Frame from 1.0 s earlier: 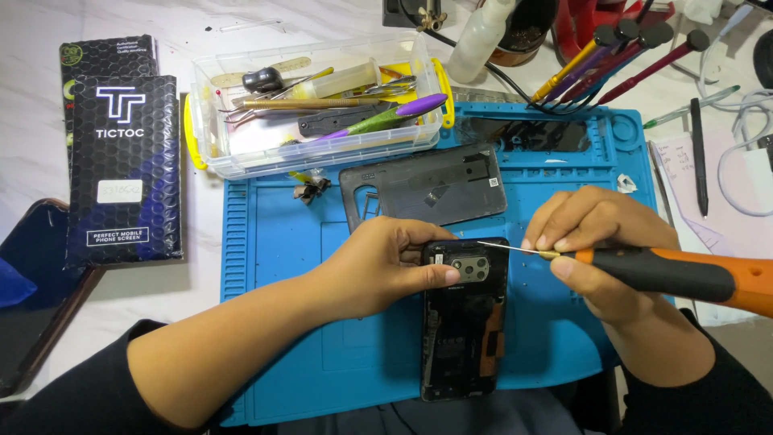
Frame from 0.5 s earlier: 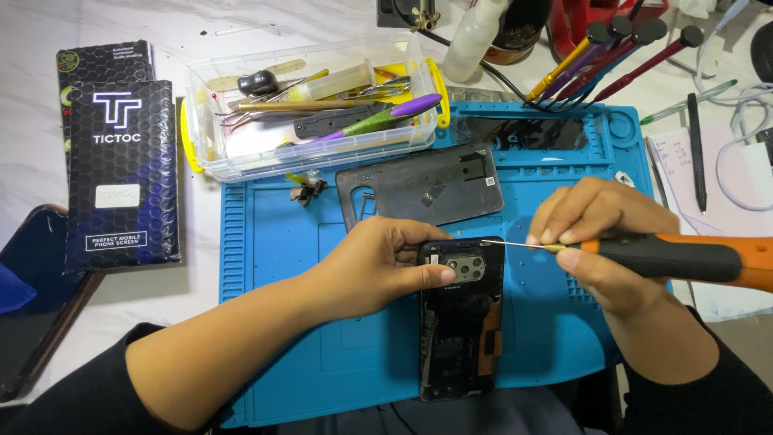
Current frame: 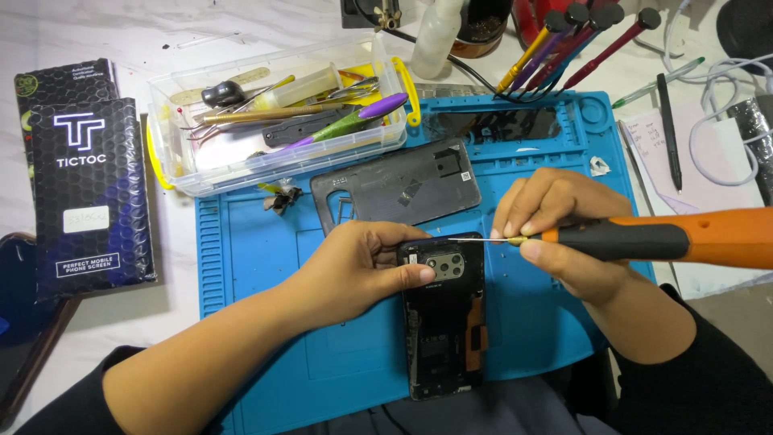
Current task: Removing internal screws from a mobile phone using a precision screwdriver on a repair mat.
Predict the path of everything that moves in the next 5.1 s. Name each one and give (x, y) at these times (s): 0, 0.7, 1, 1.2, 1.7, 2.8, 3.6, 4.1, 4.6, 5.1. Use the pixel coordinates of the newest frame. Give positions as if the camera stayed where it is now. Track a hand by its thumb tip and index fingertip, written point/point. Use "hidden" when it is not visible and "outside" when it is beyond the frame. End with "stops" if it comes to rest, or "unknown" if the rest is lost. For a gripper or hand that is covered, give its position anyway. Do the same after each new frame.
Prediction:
orange and black electric screwdriver: (640, 238) (626, 228) (601, 237) (603, 252) (650, 221) (650, 200) (658, 214) (656, 215) (655, 208) (652, 208)
right hand: (511, 244)/(524, 239) (517, 240)/(524, 232) (487, 249)/(495, 240) (489, 255)/(500, 247) (547, 236)/(557, 230) (551, 221)/(557, 215) (563, 221)/(566, 216) (554, 230)/(556, 222) stops

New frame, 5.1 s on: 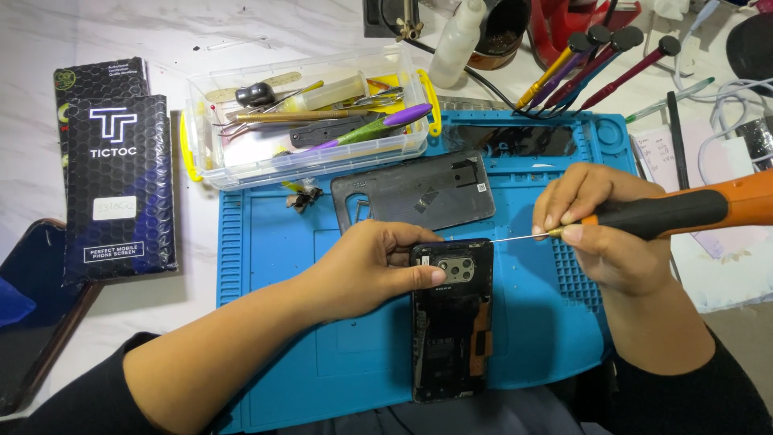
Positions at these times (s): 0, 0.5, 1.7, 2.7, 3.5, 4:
orange and black electric screwdriver: (662, 214) (662, 212) (640, 226) (656, 212) (638, 228) (643, 241)
black phone with exposed internals: (452, 320) (452, 320) (450, 323) (442, 285) stops
left hand: (443, 278)/(451, 251) (442, 278)/(451, 251) (443, 282)/(451, 256) (420, 222)/(429, 219) (416, 216)/(429, 219) (405, 204)/(433, 220)
right hand: (563, 231)/(567, 225) (563, 233)/(568, 228) (541, 268)/(552, 265) (564, 226)/(564, 219) (534, 247)/(540, 238) (529, 263)/(541, 258)

